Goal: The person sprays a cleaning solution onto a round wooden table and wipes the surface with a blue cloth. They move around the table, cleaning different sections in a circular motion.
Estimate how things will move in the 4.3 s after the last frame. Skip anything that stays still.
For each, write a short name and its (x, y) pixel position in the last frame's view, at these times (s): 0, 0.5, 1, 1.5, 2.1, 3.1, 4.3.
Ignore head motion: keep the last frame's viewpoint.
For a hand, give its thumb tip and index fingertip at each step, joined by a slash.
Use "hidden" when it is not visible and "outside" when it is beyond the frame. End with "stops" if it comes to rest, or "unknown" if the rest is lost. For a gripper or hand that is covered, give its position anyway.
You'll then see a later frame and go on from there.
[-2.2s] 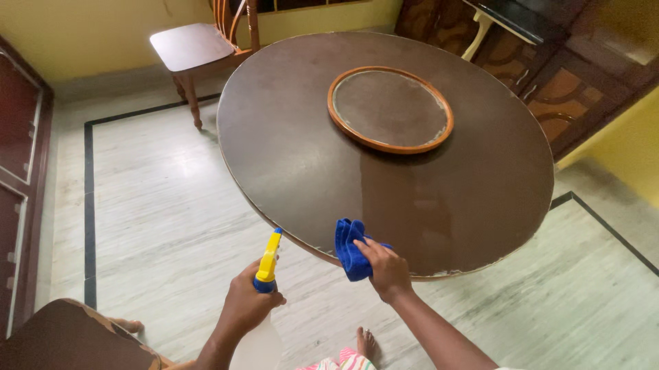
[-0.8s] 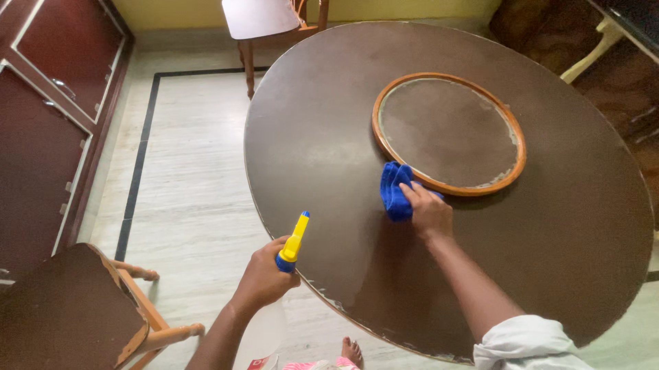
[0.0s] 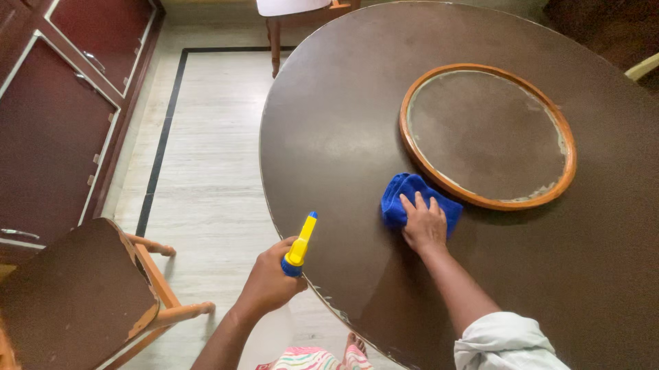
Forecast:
spray bottle with yellow nozzle: (287, 281) (286, 283) (286, 284) (291, 288) (289, 298) (271, 317) (261, 352)
blue cloth: (416, 205) (415, 192) (416, 194) (413, 212) (401, 243) (378, 279) (360, 323)
left hand: (304, 281)/(305, 246) (301, 282)/(302, 253) (299, 286)/(298, 260) (303, 289)/(305, 264) (301, 301)/(302, 275) (285, 324)/(288, 296) (276, 362)/(282, 326)
right hand: (411, 226)/(403, 196) (407, 204)/(403, 179) (407, 212)/(401, 185) (406, 234)/(394, 204) (393, 266)/(382, 234) (347, 301)/(361, 268) (367, 328)/(353, 308)

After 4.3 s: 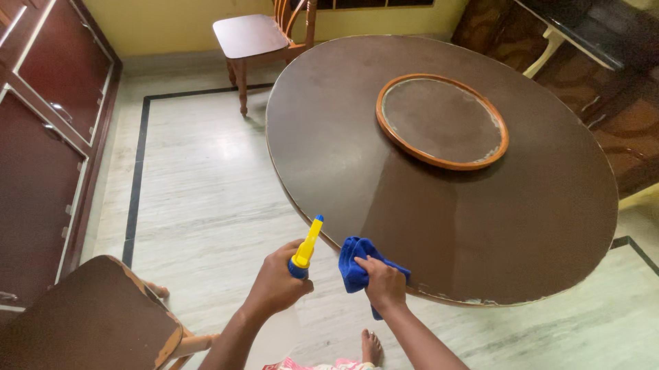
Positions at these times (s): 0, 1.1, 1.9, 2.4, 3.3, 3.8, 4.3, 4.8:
spray bottle with yellow nozzle: (295, 282) (301, 245) (299, 233) (294, 229) (298, 230) (303, 229) (299, 235) (294, 242)
blue cloth: (364, 266) (389, 206) (388, 183) (388, 164) (383, 168) (375, 183) (361, 201) (350, 216)
left hand: (309, 285)/(308, 261) (314, 245)/(309, 219) (314, 234)/(304, 205) (310, 228)/(297, 200) (311, 228)/(303, 202) (316, 227)/(308, 204) (311, 234)/(304, 217) (307, 239)/(300, 219)
right hand: (371, 269)/(357, 256) (387, 207)/(377, 196) (385, 192)/(376, 173) (387, 174)/(377, 157) (381, 178)/(372, 162) (373, 196)/(364, 176) (361, 211)/(349, 194) (345, 228)/(337, 206)

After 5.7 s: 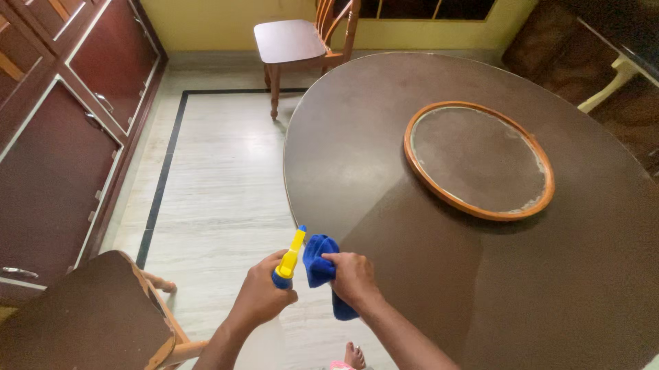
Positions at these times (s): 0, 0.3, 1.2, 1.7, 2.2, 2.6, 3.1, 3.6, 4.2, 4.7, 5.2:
spray bottle with yellow nozzle: (279, 291) (292, 278) (320, 230) (307, 199) (300, 196) (297, 196) (293, 199) (292, 209) (287, 216) (283, 218) (279, 220)
blue cloth: (327, 267) (364, 232) (416, 211) (409, 219) (409, 225) (410, 222) (414, 224) (391, 232) (363, 242) (344, 249) (323, 260)
left hand: (292, 294)/(291, 265) (302, 281)/(303, 257) (330, 229)/(331, 210) (315, 196)/(319, 187) (308, 194)/(312, 186) (307, 194)/(313, 181) (303, 198)/(308, 184) (302, 208)/(307, 194) (299, 212)/(304, 195) (296, 213)/(300, 193) (293, 217)/(296, 196)
right hand: (330, 275)/(321, 255) (372, 241)/(361, 219) (413, 211)/(408, 203) (405, 219)/(400, 210) (407, 229)/(400, 214) (400, 233)/(407, 205) (405, 229)/(404, 204) (384, 241)/(379, 213) (351, 255)/(351, 221) (327, 264)/(334, 230) (314, 274)/(314, 243)

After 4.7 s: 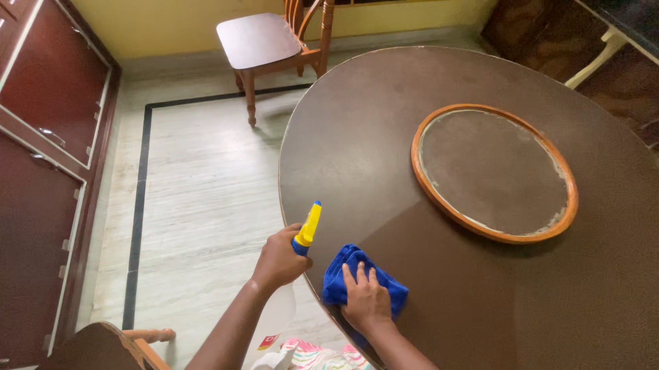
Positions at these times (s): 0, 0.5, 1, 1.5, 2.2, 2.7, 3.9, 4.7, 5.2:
spray bottle with yellow nozzle: (291, 266) (286, 269) (274, 270) (267, 264) (271, 263) (275, 260) (276, 260) (274, 262) (268, 263)
blue cloth: (359, 283) (338, 297) (322, 291) (381, 228) (399, 225) (403, 222) (409, 217) (377, 235) (353, 254)
left hand: (306, 260)/(307, 233) (302, 264)/(302, 236) (291, 260)/(287, 231) (283, 257)/(282, 231) (289, 256)/(290, 229) (291, 251)/(292, 225) (295, 250)/(295, 226) (289, 255)/(293, 227) (284, 256)/(284, 225)
right hand: (343, 301)/(346, 262) (330, 314)/(326, 279) (331, 300)/(321, 266) (384, 235)/(390, 209) (391, 240)/(404, 204) (391, 243)/(394, 209) (397, 232)/(401, 205) (374, 248)/(369, 221) (352, 264)/(347, 239)

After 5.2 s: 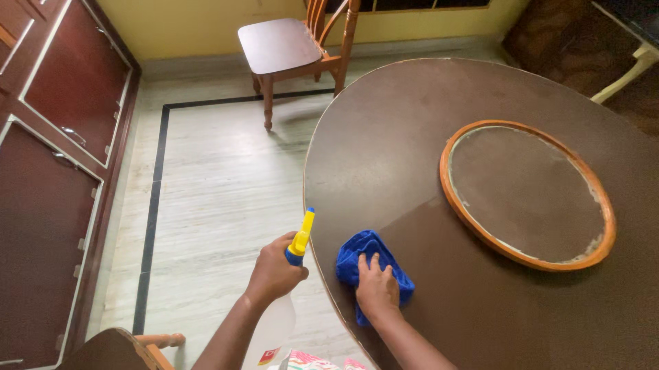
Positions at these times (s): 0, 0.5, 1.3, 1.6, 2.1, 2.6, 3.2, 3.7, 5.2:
spray bottle with yellow nozzle: (286, 276) (281, 275) (270, 267) (270, 265) (279, 255) (290, 241) (295, 233) (296, 229) (278, 215)
blue cloth: (370, 268) (348, 282) (344, 244) (383, 236) (391, 247) (407, 227) (427, 212) (425, 209) (398, 238)
left hand: (303, 270)/(303, 238) (300, 268)/(297, 235) (289, 260)/(285, 229) (287, 257)/(284, 225) (297, 250)/(295, 218) (305, 238)/(306, 211) (310, 234)/(312, 209) (311, 227)/(313, 202) (291, 215)/(300, 199)
right hand: (368, 279)/(364, 253) (346, 289)/(342, 269) (359, 245)/(353, 230) (389, 236)/(387, 221) (385, 268)/(384, 237) (403, 242)/(400, 217) (423, 224)/(424, 200) (417, 220)/(426, 195) (375, 247)/(392, 223)

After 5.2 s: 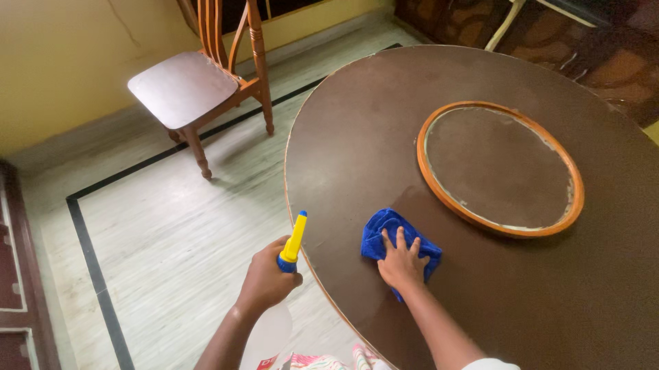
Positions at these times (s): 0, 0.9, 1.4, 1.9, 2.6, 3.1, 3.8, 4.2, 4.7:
spray bottle with yellow nozzle: (281, 283) (262, 293) (253, 299) (253, 293) (246, 269) (258, 253) (271, 229) (273, 226) (280, 223)
blue cloth: (397, 244) (359, 288) (342, 300) (308, 306) (370, 233) (378, 233) (402, 203) (406, 194) (406, 195)
left hand: (296, 277)/(296, 253) (278, 287)/(282, 259) (270, 294)/(275, 262) (271, 290)/(274, 256) (260, 267)/(263, 243) (272, 250)/(273, 233) (284, 230)/(287, 210) (287, 225)/(286, 207) (293, 222)/(291, 209)
right hand: (380, 261)/(385, 230) (348, 305)/(349, 269) (343, 309)/(336, 283) (323, 315)/(311, 291) (381, 242)/(374, 219) (375, 246)/(374, 220) (399, 213)/(400, 192) (403, 203)/(406, 182) (397, 206)/(404, 185)

